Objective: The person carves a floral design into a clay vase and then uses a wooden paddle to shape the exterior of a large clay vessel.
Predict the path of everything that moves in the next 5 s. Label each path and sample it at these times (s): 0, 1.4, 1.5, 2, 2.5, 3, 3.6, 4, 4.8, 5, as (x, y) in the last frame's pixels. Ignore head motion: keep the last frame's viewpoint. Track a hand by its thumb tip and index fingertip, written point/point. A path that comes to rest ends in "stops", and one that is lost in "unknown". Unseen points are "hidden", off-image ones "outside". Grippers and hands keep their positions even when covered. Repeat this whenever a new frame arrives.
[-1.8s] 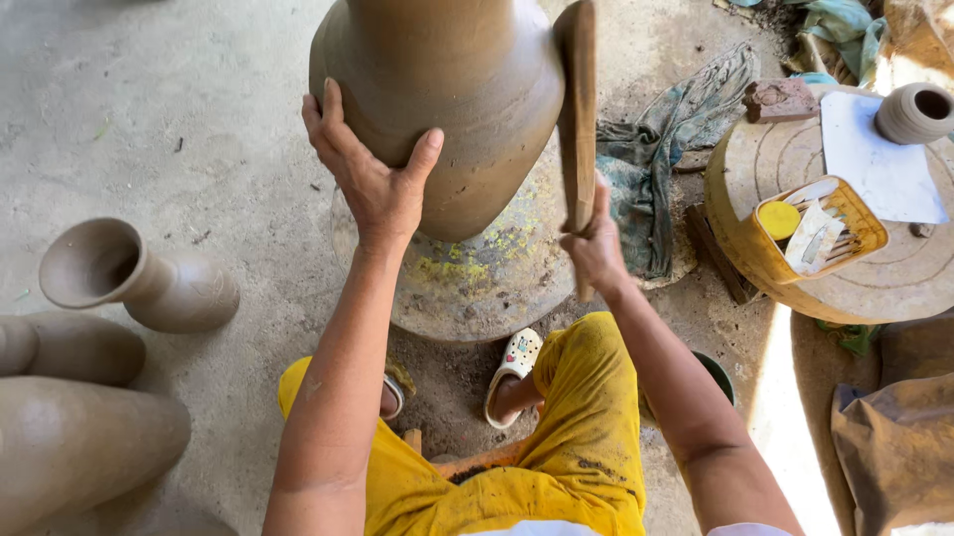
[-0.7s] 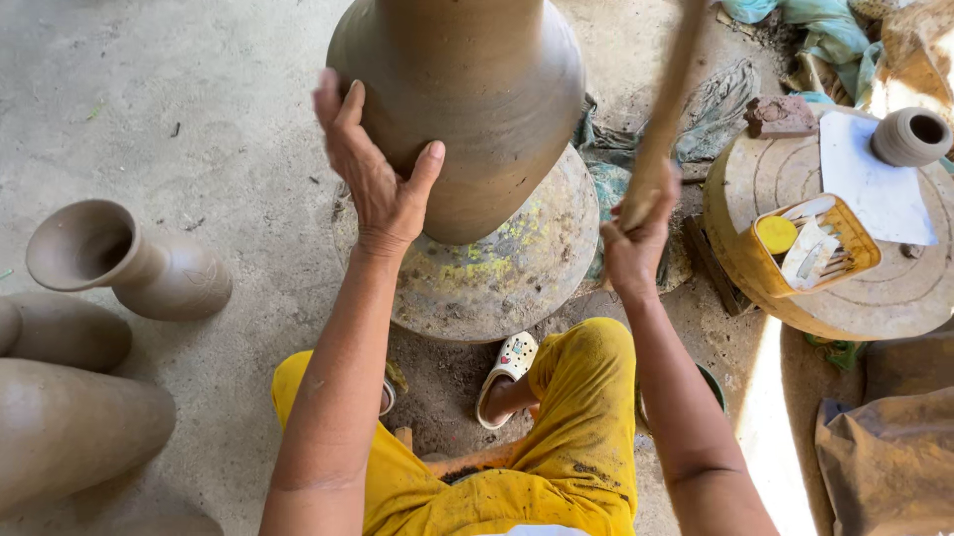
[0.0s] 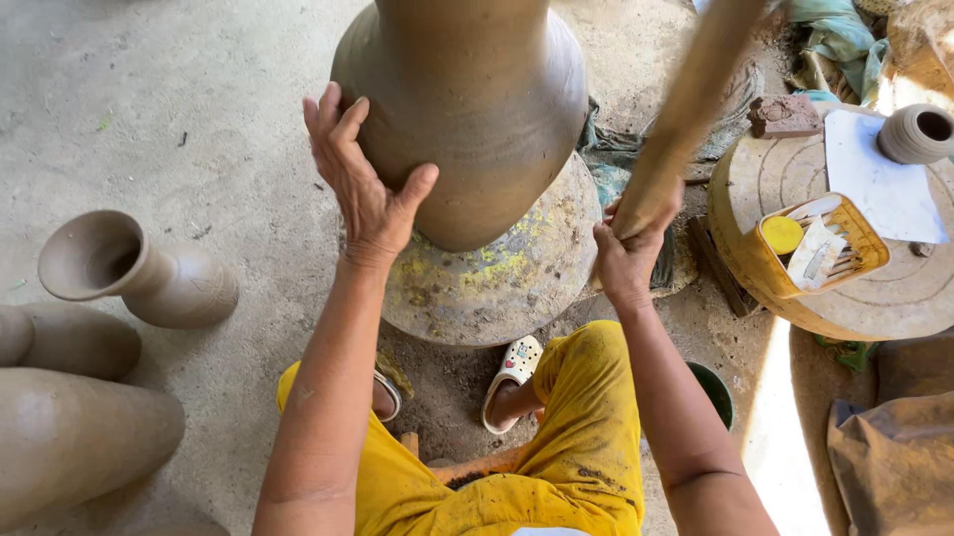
wooden paddle: (683, 127) (700, 127) (600, 140) (678, 135) (589, 173) (616, 158) (590, 164) (612, 157) (696, 181) (685, 156)
left hand: (435, 169)/(354, 96) (452, 169)/(355, 99) (454, 171)/(358, 99) (438, 168)/(340, 101) (454, 168)/(363, 105) (454, 164)/(358, 100) (470, 158)/(378, 93) (420, 149)/(358, 91) (365, 154)/(347, 99) (379, 103)/(337, 36)
right hand: (589, 228)/(612, 194) (601, 235)/(654, 186) (593, 246)/(630, 183) (599, 247)/(658, 197) (552, 271)/(610, 214) (574, 263)/(621, 201) (573, 271)/(609, 208) (570, 261)/(618, 198) (593, 258)/(645, 213) (599, 238)/(639, 194)

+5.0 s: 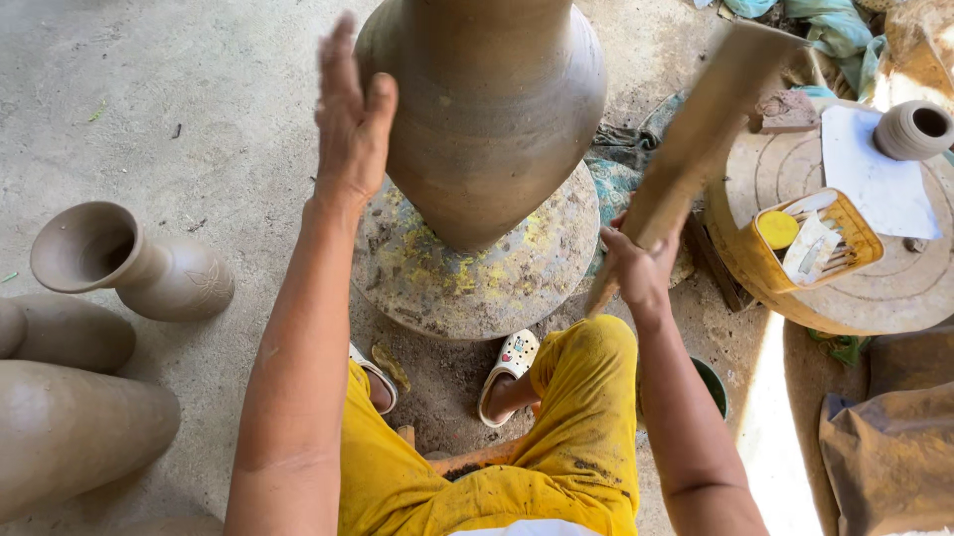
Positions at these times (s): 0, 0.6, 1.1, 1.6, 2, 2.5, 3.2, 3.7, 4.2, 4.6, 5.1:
wooden paddle: (690, 156) (605, 163) (665, 173) (597, 184) (622, 149) (663, 110) (657, 71) (651, 130) (643, 149) (693, 139) (617, 142)
left hand: (387, 99)/(345, 32) (405, 92)/(362, 35) (387, 130)/(372, 79) (409, 156)/(378, 92) (433, 160)/(395, 95) (431, 141)/(369, 69) (460, 147)/(392, 75) (474, 159)/(386, 71) (486, 166)/(382, 76) (473, 158)/(394, 74) (464, 137)/(380, 61)
right hand: (603, 237)/(644, 193) (577, 232)/(632, 168) (567, 240)/(618, 191) (555, 241)/(610, 183) (578, 223)/(628, 157) (650, 188)/(678, 88) (675, 156)/(689, 59) (627, 206)/(666, 128) (560, 226)/(614, 179) (579, 217)/(651, 176) (574, 217)/(629, 146)

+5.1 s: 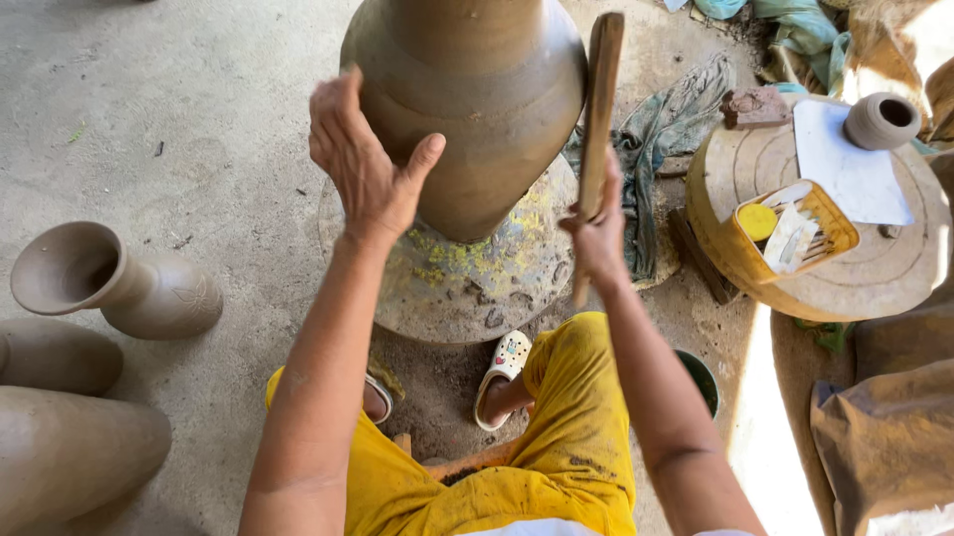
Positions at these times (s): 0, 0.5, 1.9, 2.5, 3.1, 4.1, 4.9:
large clay vessel: (464, 97) (463, 97) (465, 96) (453, 92) (453, 87) (445, 90) (441, 84)
wooden paddle: (596, 141) (614, 132) (583, 148) (569, 134) (610, 100) (577, 115) (596, 123)
left hand: (445, 141)/(359, 69) (454, 142)/(359, 63) (463, 152)/(389, 86) (387, 97)/(343, 41) (424, 111)/(356, 55) (423, 134)/(345, 74) (421, 131)/(362, 80)
right hand: (558, 216)/(608, 145) (571, 200)/(640, 129) (529, 230)/(586, 176) (565, 221)/(590, 160) (608, 195)/(634, 112) (551, 204)/(591, 130) (526, 204)/(587, 148)

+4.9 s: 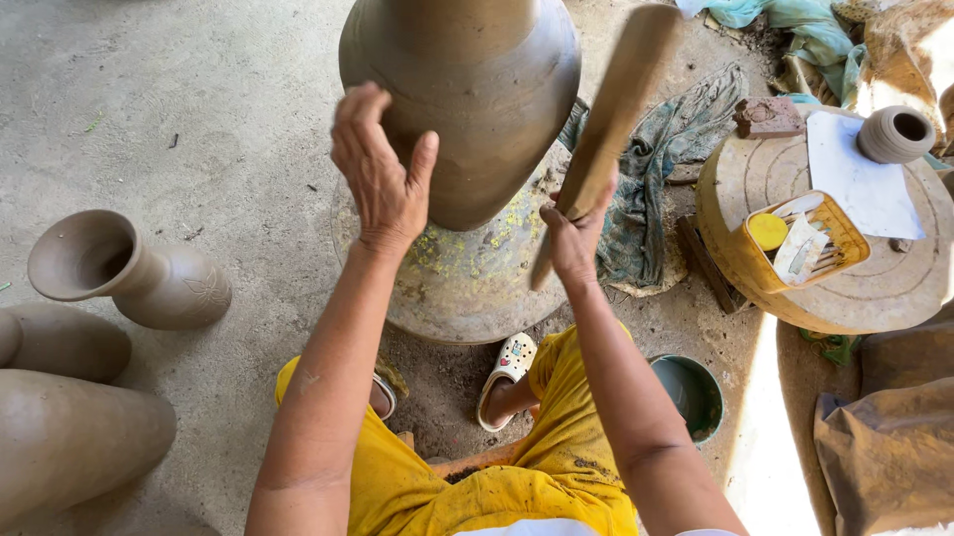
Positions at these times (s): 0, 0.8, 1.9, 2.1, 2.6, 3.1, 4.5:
wooden paddle: (608, 134) (598, 117) (579, 166) (566, 169) (610, 154) (567, 170) (597, 170)
left hand: (438, 137)/(382, 86) (458, 154)/(396, 85) (436, 158)/(358, 88) (445, 170)/(369, 101) (423, 132)/(350, 69) (444, 148)/(358, 86) (395, 140)/(343, 86)
right hand: (536, 212)/(599, 159) (578, 210)/(620, 136) (532, 238)/(582, 183) (529, 246)/(576, 185) (546, 231)/(602, 185) (541, 244)/(588, 180) (544, 253)/(595, 191)

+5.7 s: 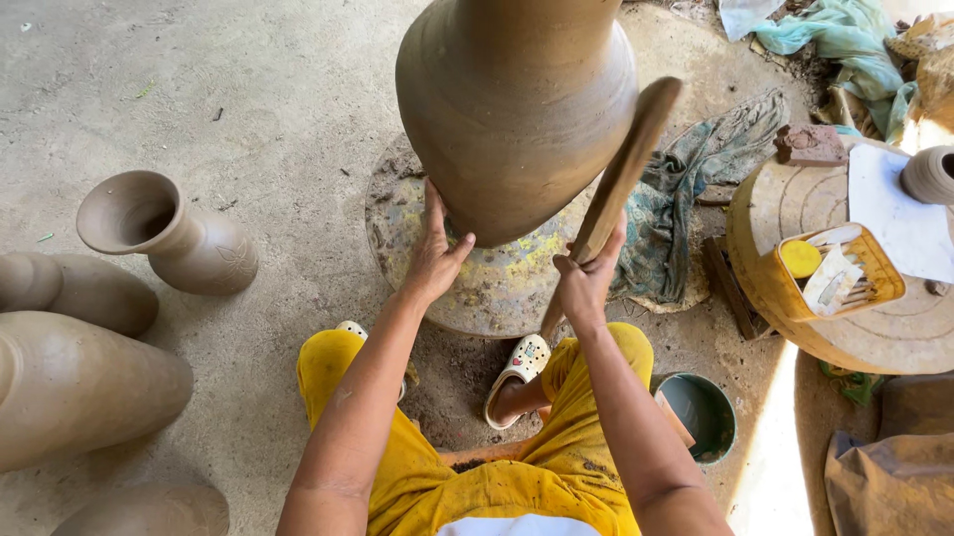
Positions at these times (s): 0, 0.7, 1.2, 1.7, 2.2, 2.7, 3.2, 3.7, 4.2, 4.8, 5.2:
large clay vessel: (516, 107) (524, 56) (512, 62) (481, 96) (512, 129) stops
paint-speckled pottery wheel: (496, 226) (502, 204) stops
wooden paddle: (619, 186) (831, 289) (887, 340) (858, 354) (812, 346) (871, 322) stops
yellow plastic tool basket: (836, 272) (836, 272) (836, 272) (836, 272) (836, 272) (836, 272) (818, 274) (772, 284) (686, 265) (599, 253) (597, 256)
left hand: (477, 236)/(432, 180) (533, 156)/(528, 81) (528, 170)/(521, 108) (520, 187)/(508, 122) (392, 154)/(393, 156) (362, 310)/(345, 294) (345, 331)/(328, 316) (411, 306)/(401, 285) (492, 334)/(483, 310) (558, 322)/(556, 288) (550, 323)/(555, 288)
right hand: (556, 260)/(617, 211) (762, 303)/(850, 299) (851, 332)/(896, 361) (857, 334)/(897, 337) (821, 278)/(819, 270) (737, 337)/(770, 322) (757, 308)/(799, 300) (764, 338)/(765, 346) (690, 327)/(696, 333) (625, 316)/(627, 307) (616, 236)/(614, 234)

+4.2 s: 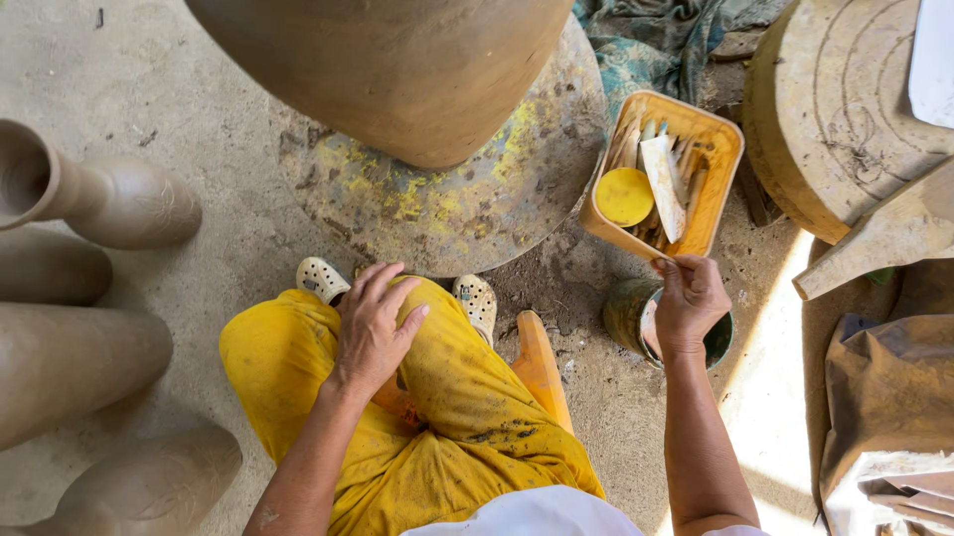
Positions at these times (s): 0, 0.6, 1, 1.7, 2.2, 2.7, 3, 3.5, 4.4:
yellow plastic tool basket: (663, 179) (552, 181) (551, 184) (551, 184) (551, 184) (551, 184) (551, 184) (551, 184) (839, 132)
thin carving tool: hidden hidden hidden hidden (685, 75) (635, 190) (553, 145) (654, 159) hidden
left hand: (425, 310)/(412, 282) (510, 273)/(503, 233) (504, 273)/(502, 233) (503, 269)/(499, 231) (501, 268)/(500, 230) (508, 266)/(500, 227) (508, 266)/(498, 229) (508, 263)/(498, 227) (386, 312)/(367, 278)
right hand: (667, 258)/(674, 264) (589, 255)/(591, 243) (577, 149)/(574, 146) (582, 148)/(580, 153) (695, 90)/(694, 93) (632, 179)/(633, 193) (587, 173)/(585, 174) (643, 192)/(628, 200) (853, 187)/(852, 201)

